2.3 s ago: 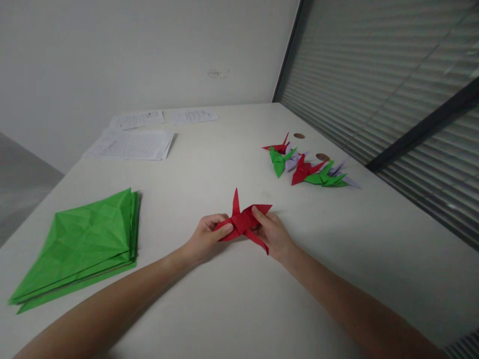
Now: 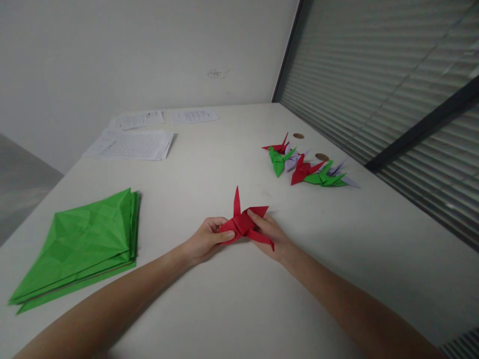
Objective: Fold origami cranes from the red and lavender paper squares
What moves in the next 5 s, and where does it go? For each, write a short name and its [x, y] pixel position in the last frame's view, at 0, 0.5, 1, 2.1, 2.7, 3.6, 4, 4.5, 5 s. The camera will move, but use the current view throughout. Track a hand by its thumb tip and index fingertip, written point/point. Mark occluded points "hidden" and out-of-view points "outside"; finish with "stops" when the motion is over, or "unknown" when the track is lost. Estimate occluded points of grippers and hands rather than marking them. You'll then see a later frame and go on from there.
red origami crane: [242, 223] [243, 224] [244, 225] [246, 218] [247, 217] [247, 218] [248, 215] [248, 206] [263, 183]
left hand: [236, 234]/[233, 233] [237, 237]/[234, 235] [238, 241]/[232, 238] [236, 224]/[230, 239] [237, 225]/[233, 238] [237, 226]/[236, 238] [237, 226]/[235, 230] [225, 209]/[224, 217] [227, 208]/[225, 208]
right hand: [247, 211]/[244, 218] [246, 211]/[244, 218] [247, 211]/[244, 218] [253, 205]/[251, 210] [253, 205]/[252, 209] [253, 204]/[253, 209] [256, 202]/[256, 207] [263, 196]/[265, 200] [272, 191]/[273, 192]

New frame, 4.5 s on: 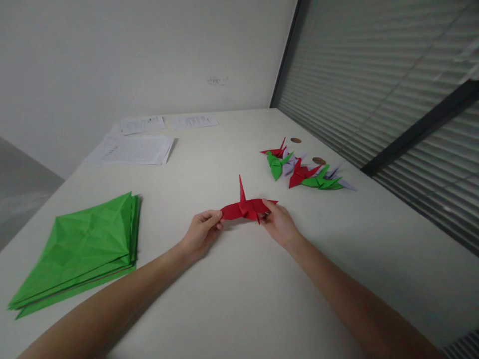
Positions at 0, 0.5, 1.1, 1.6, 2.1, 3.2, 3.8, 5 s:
red origami crane: [246, 209] [259, 186] [262, 170] [258, 155] hidden [259, 149] stops
left hand: [223, 213]/[222, 220] [226, 212]/[223, 211] [237, 230]/[234, 232] [237, 230]/[235, 235] [238, 231]/[236, 235] [238, 235]/[237, 237] [202, 244]/[208, 237] [102, 259]/[126, 244]
right hand: [261, 199]/[263, 203] [269, 194]/[271, 195] [267, 178]/[270, 177] [260, 157]/[264, 157] unknown

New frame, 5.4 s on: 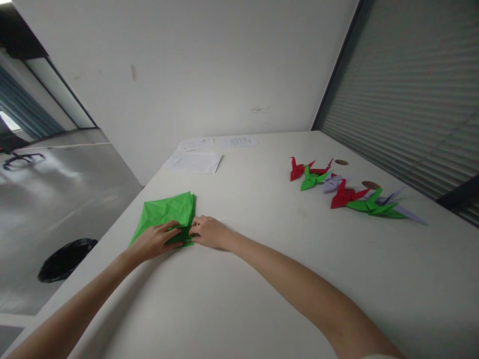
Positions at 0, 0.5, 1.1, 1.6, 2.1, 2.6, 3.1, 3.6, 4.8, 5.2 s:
lavender paper square: hidden hidden hidden [180, 238] [180, 238] [173, 233] [211, 210] [280, 226] [281, 241] [282, 242]
left hand: [180, 241]/[181, 233] [177, 235]/[178, 235] [178, 239]/[180, 235] [176, 236]/[176, 228] [170, 230]/[173, 228] [165, 227]/[168, 226] [184, 247]/[185, 227] [248, 213]/[248, 217] [265, 230]/[272, 215] [270, 235]/[267, 215]
right hand: [191, 241]/[190, 237] [187, 231]/[189, 231] [189, 236]/[190, 238] [188, 235]/[186, 234] [187, 236]/[190, 237] [179, 224]/[178, 225] [238, 190]/[236, 191] [302, 186]/[299, 184] [264, 235]/[266, 219] [282, 243]/[284, 221]

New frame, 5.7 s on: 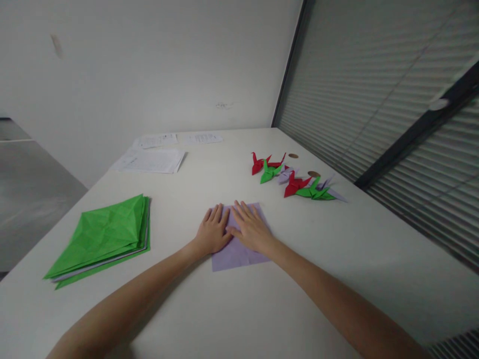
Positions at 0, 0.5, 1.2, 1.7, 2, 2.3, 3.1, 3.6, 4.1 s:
lavender paper square: [240, 234] [243, 233] [243, 232] [243, 233] [242, 232] [241, 230] [242, 219] stops
left hand: [233, 230]/[229, 210] [233, 229]/[229, 210] [241, 254]/[249, 233] [239, 245]/[247, 232] [238, 243]/[246, 232] [237, 240]/[242, 231] [241, 251]/[244, 244] [220, 220]/[215, 209] [225, 221]/[227, 214]
right hand: [228, 228]/[232, 208] [250, 222]/[253, 206] [251, 234]/[246, 218] [252, 233]/[247, 218] [254, 229]/[249, 219] [256, 228]/[250, 219] [255, 243]/[248, 227] [261, 222]/[261, 211] [261, 225]/[260, 216]

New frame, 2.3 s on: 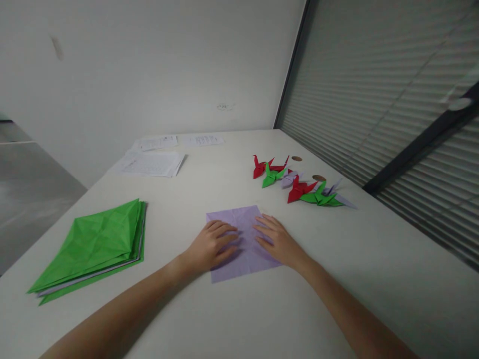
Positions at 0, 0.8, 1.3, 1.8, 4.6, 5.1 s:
lavender paper square: [240, 239] [242, 227] stops
left hand: [236, 252]/[242, 241] [240, 263]/[244, 255] [219, 228]/[213, 216] [223, 229]/[226, 221] [226, 239]/[230, 227] unknown
right hand: [257, 237]/[251, 227] [255, 254]/[248, 236] [262, 230]/[262, 218] [263, 233]/[261, 224] unknown

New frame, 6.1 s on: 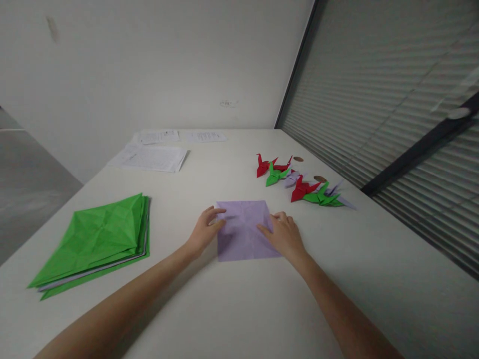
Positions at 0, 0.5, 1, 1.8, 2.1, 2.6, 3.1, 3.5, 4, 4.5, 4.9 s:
lavender paper square: [245, 227] [245, 234] [254, 231] [246, 220] [250, 222] [256, 240] [250, 243] [252, 244] stops
left hand: [224, 220]/[226, 212] [234, 230]/[231, 218] [223, 223]/[230, 225] [226, 240]/[237, 232] [240, 258]/[243, 242] [259, 324]/[256, 275] [263, 332]/[259, 281] [267, 353]/[268, 287] [267, 349]/[271, 283] stops
right hand: [260, 224]/[268, 222] [260, 227]/[265, 220] [279, 217]/[277, 218] [275, 234]/[267, 230] [280, 219]/[274, 219] [268, 211]/[275, 219] [251, 207]/[254, 211] stops

